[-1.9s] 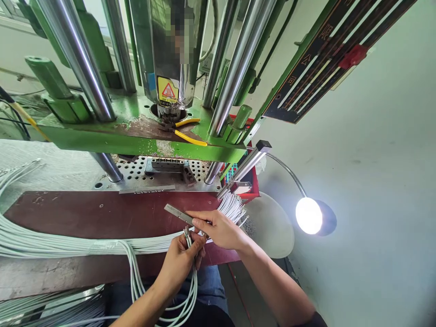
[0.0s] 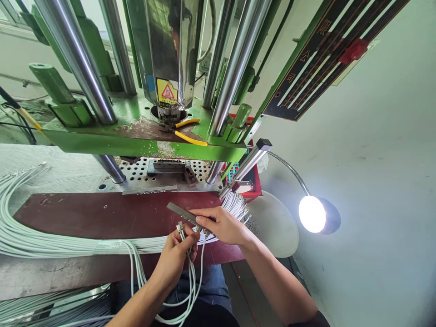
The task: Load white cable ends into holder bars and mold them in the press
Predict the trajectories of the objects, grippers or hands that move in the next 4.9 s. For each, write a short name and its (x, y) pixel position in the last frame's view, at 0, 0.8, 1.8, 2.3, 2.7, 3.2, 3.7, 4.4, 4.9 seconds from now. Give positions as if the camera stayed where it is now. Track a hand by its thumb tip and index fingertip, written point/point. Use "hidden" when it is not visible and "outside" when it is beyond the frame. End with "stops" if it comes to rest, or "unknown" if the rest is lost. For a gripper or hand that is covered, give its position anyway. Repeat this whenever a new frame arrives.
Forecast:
flat metal holder bar: (188, 216) (186, 217) (192, 213) (190, 214) (190, 216) (194, 213) (193, 216) (193, 212) (197, 196)
small bunch of white cables: (195, 277) (195, 276) (199, 275) (198, 276) (198, 277) (204, 273) (202, 273) (203, 274) (202, 253)
left hand: (201, 234)/(194, 242) (202, 230)/(195, 241) (196, 230)/(196, 235) (196, 225)/(192, 241) (199, 226)/(192, 242) (197, 229)/(197, 233) (194, 226)/(192, 239) (196, 222)/(195, 233) (213, 261)/(217, 257)
right hand: (195, 221)/(186, 214) (194, 222)/(185, 213) (199, 219)/(187, 212) (198, 220)/(186, 212) (197, 220)/(186, 214) (202, 218)/(191, 214) (203, 220)/(191, 216) (203, 218)/(190, 212) (204, 200)/(193, 196)

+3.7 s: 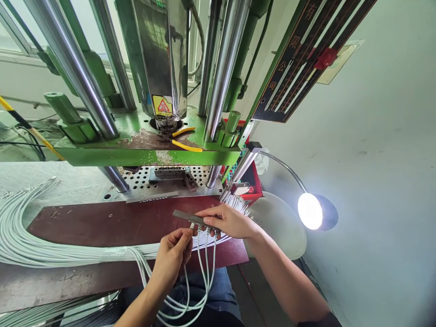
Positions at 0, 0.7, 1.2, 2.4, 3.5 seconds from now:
flat metal holder bar: (194, 219) (194, 216) (196, 200) (203, 196) (190, 204)
small bunch of white cables: (204, 274) (205, 275) (204, 254) (201, 253) (197, 252)
left hand: (195, 229)/(194, 242) (196, 225)/(196, 235) (213, 262)/(218, 259) (200, 281)/(188, 295) (207, 266)/(211, 272)
right hand: (203, 223)/(192, 219) (204, 221)/(191, 216) (203, 203)/(193, 200) (201, 209)/(204, 203) (190, 216)/(193, 208)

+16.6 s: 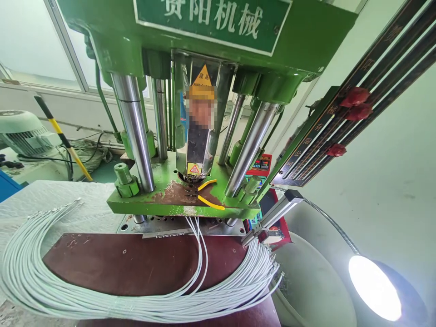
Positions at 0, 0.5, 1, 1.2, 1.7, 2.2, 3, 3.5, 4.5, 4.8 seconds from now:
flat metal holder bar: (168, 235) (168, 235) (168, 235) (168, 235) hidden hidden (199, 256) (206, 256) stops
small bunch of white cables: (202, 253) (202, 253) (200, 258) (198, 258) (160, 232) (153, 230) (163, 235) (153, 242) stops
small bunch of white cables: hidden hidden hidden hidden hidden hidden hidden hidden (191, 275) (199, 278)

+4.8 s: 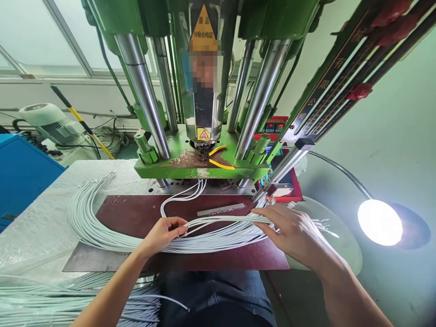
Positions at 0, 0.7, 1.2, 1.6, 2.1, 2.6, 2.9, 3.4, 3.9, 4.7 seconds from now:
flat metal holder bar: (221, 210) (221, 210) (221, 210) (221, 210) (221, 210) (221, 210) (217, 210) (237, 210) (235, 219) (236, 219)
small bunch of white cables: (215, 220) (241, 220) (252, 229) (274, 264) (259, 279) (258, 280) (249, 281) (247, 277) (248, 280) (252, 279)
left hand: (190, 231)/(189, 234) (242, 232)/(236, 236) (259, 240)/(244, 248) (263, 294)/(245, 296) (270, 264)/(265, 279) (261, 246)/(267, 265) (252, 245)/(252, 244) (252, 240)/(253, 253) (260, 240)/(253, 259) (251, 237)/(252, 245)
right hand: (258, 222)/(251, 212) (220, 243)/(225, 231) (253, 235)/(260, 208) (283, 228)/(263, 223) (253, 245)/(236, 241) (239, 247)/(227, 238) (222, 214)/(220, 205) (238, 218)/(234, 213) (242, 225)/(232, 217) (246, 224)/(234, 217)

